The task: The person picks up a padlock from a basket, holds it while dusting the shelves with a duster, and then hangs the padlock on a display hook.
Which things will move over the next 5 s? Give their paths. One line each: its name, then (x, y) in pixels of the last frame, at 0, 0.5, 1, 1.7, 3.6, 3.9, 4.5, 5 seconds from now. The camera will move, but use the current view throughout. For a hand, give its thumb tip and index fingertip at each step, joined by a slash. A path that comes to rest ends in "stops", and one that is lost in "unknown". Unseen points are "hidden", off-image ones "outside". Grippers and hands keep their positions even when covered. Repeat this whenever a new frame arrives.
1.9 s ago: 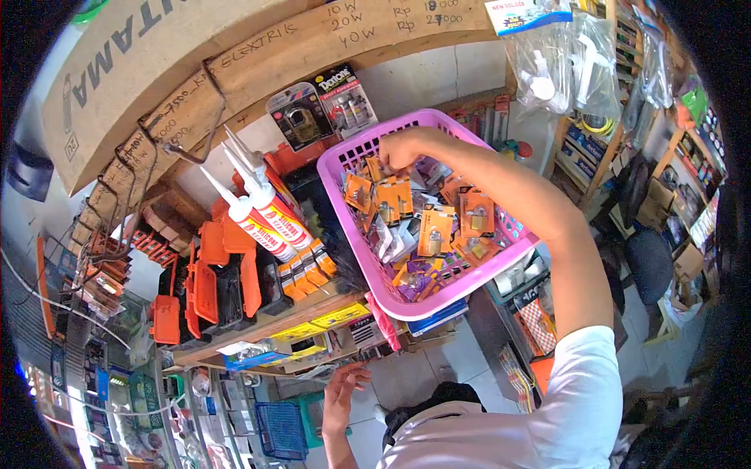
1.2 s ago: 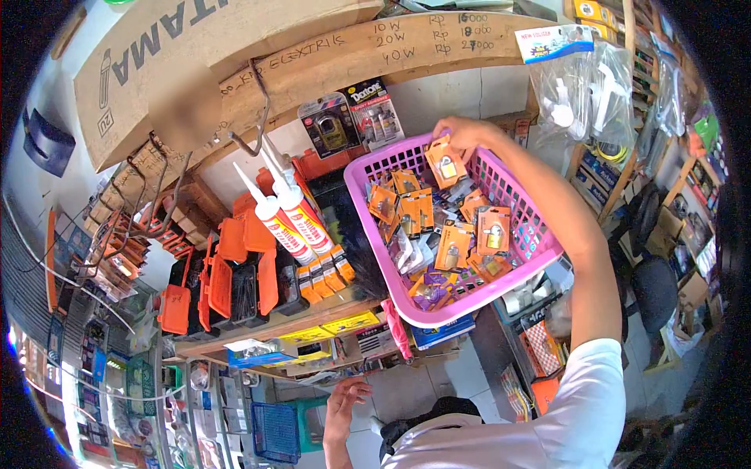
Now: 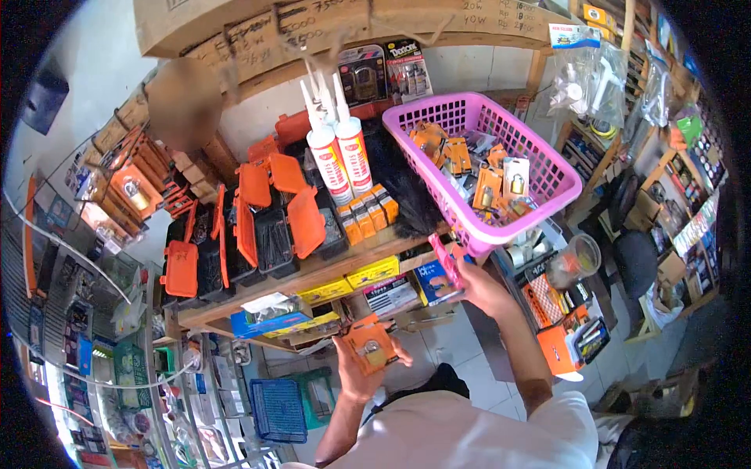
brass padlock in orange pack: (368, 345) (308, 364) (272, 353) (245, 384) hidden (245, 362) stops
black feather duster with pink handle: (414, 209) (412, 288) (336, 348) (297, 373) (306, 388) (313, 339) (309, 355) (289, 376)
left hand: (332, 338)/(390, 326) (279, 355)/(314, 342) (244, 350)/(255, 335) (222, 376)/(234, 352) (239, 364)/(251, 346) (235, 361)/(243, 348) (219, 377)/(227, 347) (220, 376)/(233, 348)
right hand: (461, 259)/(441, 262) (423, 392)/(409, 372) (416, 420)/(411, 400) (395, 412)/(387, 398) (406, 401)/(397, 389) (416, 392)/(403, 379) (403, 399)/(394, 384) (388, 403)/(380, 392)

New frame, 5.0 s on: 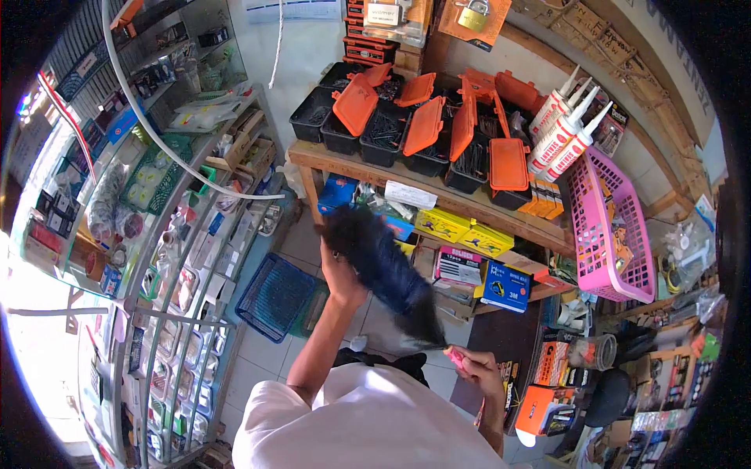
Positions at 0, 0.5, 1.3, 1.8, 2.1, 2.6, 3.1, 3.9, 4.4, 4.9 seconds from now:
brass padlock in orange pack: (357, 236) (359, 235) (362, 248) (376, 256) (388, 263) (432, 255) (494, 142) (482, 10) (474, 11) (474, 11)
black feather duster with pink handle: (390, 279) (377, 298) (413, 273) (571, 245) (562, 235) (566, 219) stops
left hand: (324, 233)/(361, 214) (324, 236)/(353, 212) (339, 236)/(365, 216) (357, 240)/(374, 222) (379, 247)/(384, 227) (430, 238)/(433, 232) (508, 111)/(503, 104) (474, 14)/(483, 22) (482, 153)/(464, 127) (359, 320)/(348, 313)
right hand: (466, 358)/(457, 344) (461, 357)/(450, 345) (468, 366)/(463, 350) (553, 338)/(555, 320) (567, 295)/(569, 281) (568, 271)/(582, 262) (517, 205)/(503, 198) (522, 41)/(499, 48) (486, 55)/(477, 86) (638, 236)/(636, 244)

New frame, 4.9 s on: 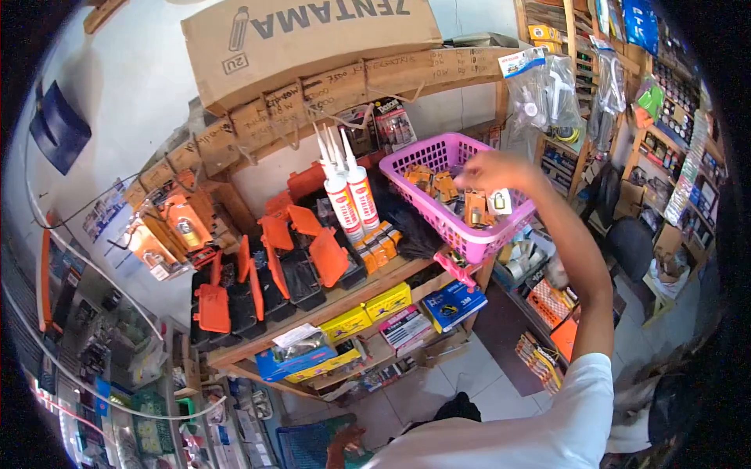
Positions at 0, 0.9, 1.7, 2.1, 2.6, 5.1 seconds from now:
brass padlock in orange pack: (500, 200) (490, 167) (401, 382) (398, 379) (357, 391) (252, 418)
black feather duster with pink handle: (420, 237) (420, 237) (420, 237) (412, 235) (430, 317) (320, 407)
left hand: (365, 428)/(356, 428) (373, 399)/(379, 397) (367, 372)/(412, 366) (367, 367)/(410, 361) (328, 391)/(360, 375) (240, 421)/(250, 399)
right hand: (458, 189)/(470, 190) (499, 161)/(500, 156) (457, 294)/(461, 268) (443, 269)/(441, 277) (414, 401)/(413, 384) (377, 427)/(395, 429)

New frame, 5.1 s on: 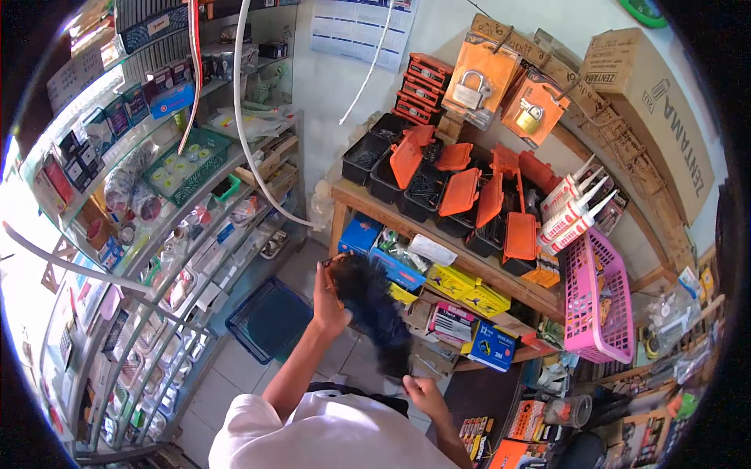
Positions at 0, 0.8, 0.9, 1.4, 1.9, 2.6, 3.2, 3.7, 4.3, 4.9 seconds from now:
brass padlock in orange pack: (333, 272) (346, 263) (340, 249) (351, 238) (367, 228) (387, 215) (385, 208) (401, 219) (372, 253) (348, 268)
black feather duster with pink handle: (375, 317) (364, 323) (358, 316) (366, 307) (398, 279) (433, 265) (382, 274) (390, 287) (558, 294) (565, 284)
left hand: (320, 263)/(354, 256) (320, 254)/(364, 251) (312, 252)/(354, 245) (322, 241)/(366, 235) (372, 213)/(415, 209) (371, 199)/(389, 196) (360, 207)/(389, 201) (395, 210)/(397, 206) (350, 236)/(368, 235) (322, 250)/(342, 246)
right hand: (406, 379)/(408, 393) (406, 373)/(412, 391) (402, 372)/(411, 391) (411, 363)/(410, 383) (433, 343)/(427, 364) (448, 336)/(433, 358) (419, 335)/(423, 357) (435, 343)/(430, 360) (544, 347)/(532, 356) (558, 312)/(566, 303)

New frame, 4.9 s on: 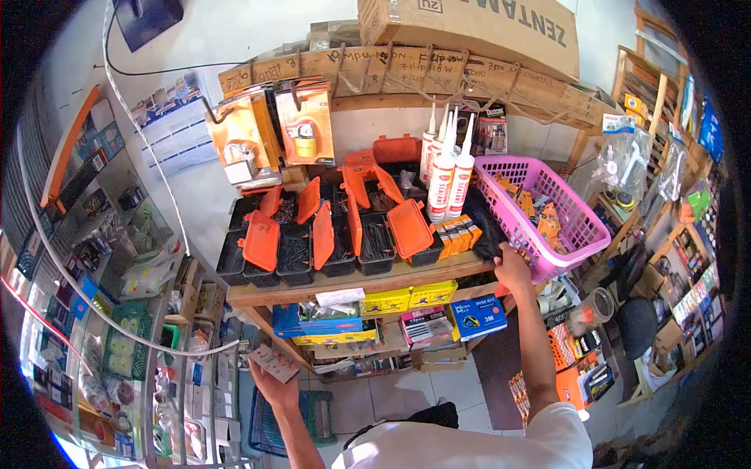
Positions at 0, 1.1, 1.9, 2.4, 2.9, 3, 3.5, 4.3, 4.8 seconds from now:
brass padlock in orange pack: (275, 363) (309, 295) (296, 141) (303, 130) stops
brass padlock in orange pack: hidden hidden hidden hidden (569, 211) (569, 211) (557, 215) (572, 208) (603, 297)
left hand: (248, 360)/(261, 347) (291, 284)/(302, 274) (300, 154)/(277, 115) (329, 194)/(293, 154) (426, 333)/(428, 259) (459, 336)/(470, 274) (569, 296)/(572, 256) (570, 277)/(565, 248) (591, 321)/(583, 303)
right hand: (500, 260)/(503, 246) (385, 321)/(379, 292) (302, 144)/(291, 167) (308, 143)/(304, 163) (494, 320)/(480, 311) (537, 292)/(528, 280) (554, 212)/(552, 205) (573, 204)/(574, 196) (602, 308)/(603, 297)

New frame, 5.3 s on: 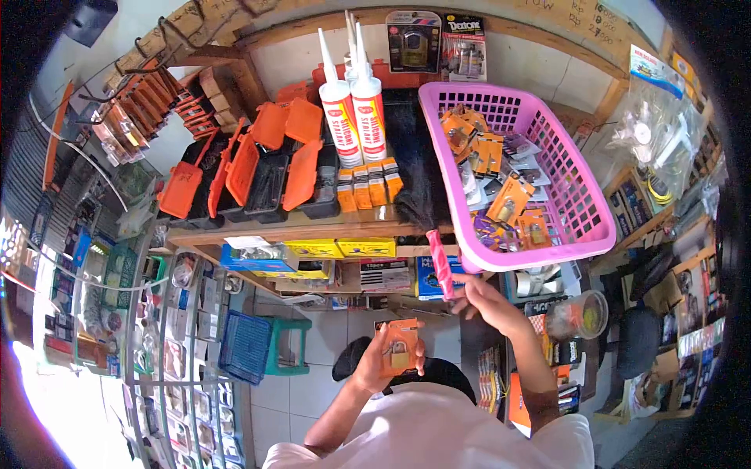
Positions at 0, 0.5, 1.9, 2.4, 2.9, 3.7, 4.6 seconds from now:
brass padlock in orange pack: (399, 346) (254, 344) (192, 303) (197, 318) (202, 318) hidden hidden
black feather duster with pink handle: (418, 193) (396, 208) (241, 341) (251, 317) (256, 317) (259, 301) (266, 253)
left hand: (380, 321)/(422, 325) (244, 327)/(273, 323) (182, 305)/(195, 289) (185, 305)/(199, 288) (192, 305)/(205, 289) (173, 278)/(181, 263) (158, 221)/(174, 209)
right hand: (468, 285)/(452, 281) (390, 293)/(373, 289) (297, 370)/(296, 355) (303, 368)/(302, 354) (307, 371)/(304, 357) (310, 359)/(309, 347) (314, 343)/(314, 324)

